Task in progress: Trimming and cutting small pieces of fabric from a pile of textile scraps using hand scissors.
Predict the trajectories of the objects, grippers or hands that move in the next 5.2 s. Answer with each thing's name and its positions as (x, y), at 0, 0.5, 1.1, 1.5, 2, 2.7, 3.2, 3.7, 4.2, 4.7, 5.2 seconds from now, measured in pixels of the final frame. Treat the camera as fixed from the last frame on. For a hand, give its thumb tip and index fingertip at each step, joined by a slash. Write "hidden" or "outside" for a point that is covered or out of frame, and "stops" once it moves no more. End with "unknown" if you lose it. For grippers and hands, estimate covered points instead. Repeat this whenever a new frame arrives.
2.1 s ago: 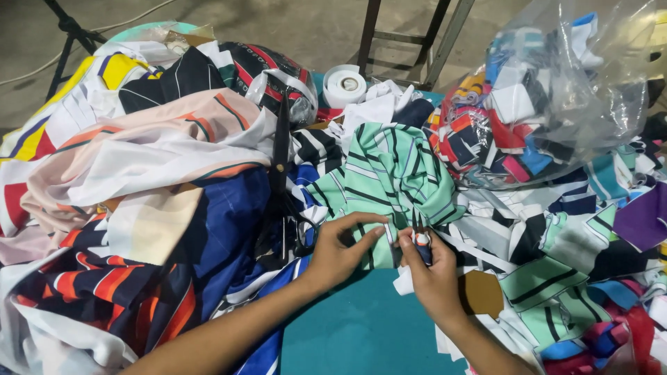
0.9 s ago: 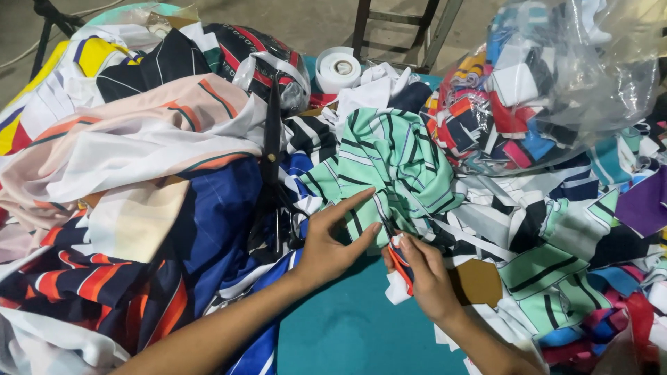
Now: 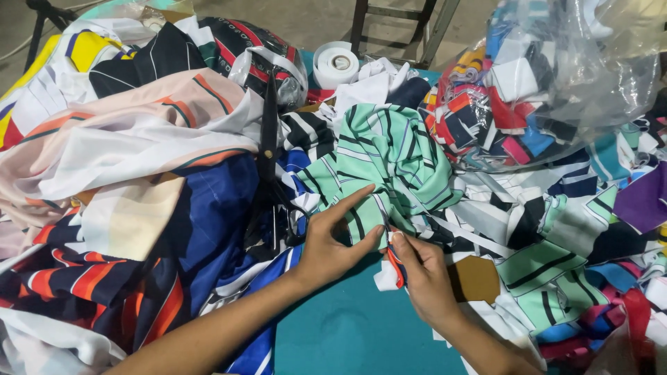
left hand: (379, 227)/(372, 186) (383, 232)/(374, 188) (384, 234)/(375, 189) (384, 235)/(375, 189) (385, 237)/(380, 190) (387, 240)/(382, 192) (387, 242)/(384, 193) (388, 243)/(384, 194) (390, 245)/(383, 192) (376, 221)/(370, 184) (380, 231)/(374, 185)
right hand: (396, 235)/(379, 250) (398, 235)/(377, 229) (397, 236)/(378, 246) (396, 236)/(379, 239) (397, 236)/(380, 244) (400, 235)/(382, 240) (401, 233)/(385, 242) (401, 235)/(384, 239) (400, 233)/(389, 252) (401, 235)/(382, 235) (400, 234)/(384, 241)

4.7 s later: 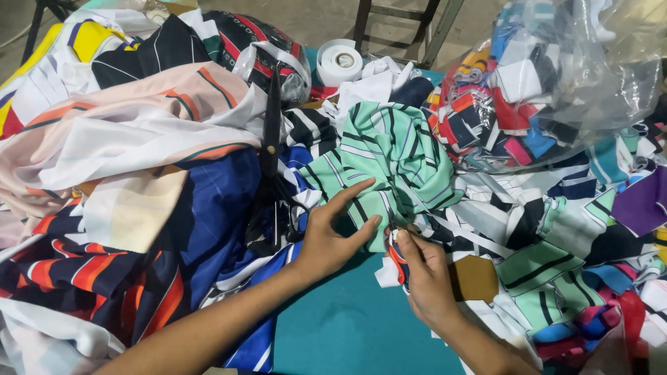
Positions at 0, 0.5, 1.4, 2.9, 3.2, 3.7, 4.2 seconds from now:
left hand: (379, 219)/(373, 181) (383, 229)/(377, 182) (384, 232)/(377, 182) (388, 238)/(382, 183) (388, 238)/(383, 181) (386, 241)/(384, 180) (386, 243)/(387, 182)
right hand: (402, 233)/(383, 234) (401, 232)/(385, 239) (401, 233)/(386, 244) (403, 232)/(388, 242) (403, 231)/(390, 243) (405, 231)/(392, 247) (402, 231)/(393, 249)

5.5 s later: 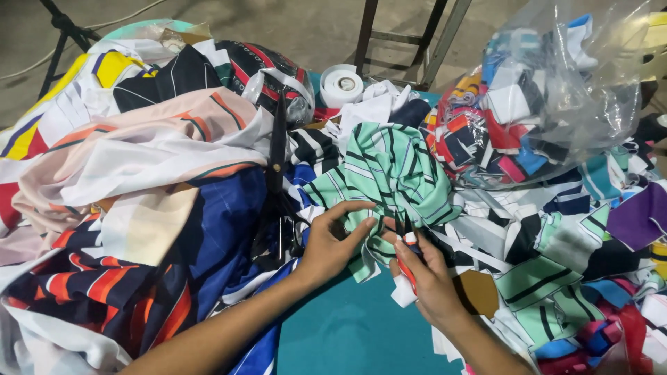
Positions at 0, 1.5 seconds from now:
left hand: (373, 220)/(376, 209) (376, 230)/(374, 192)
right hand: (399, 243)/(388, 222) (391, 241)/(387, 236)

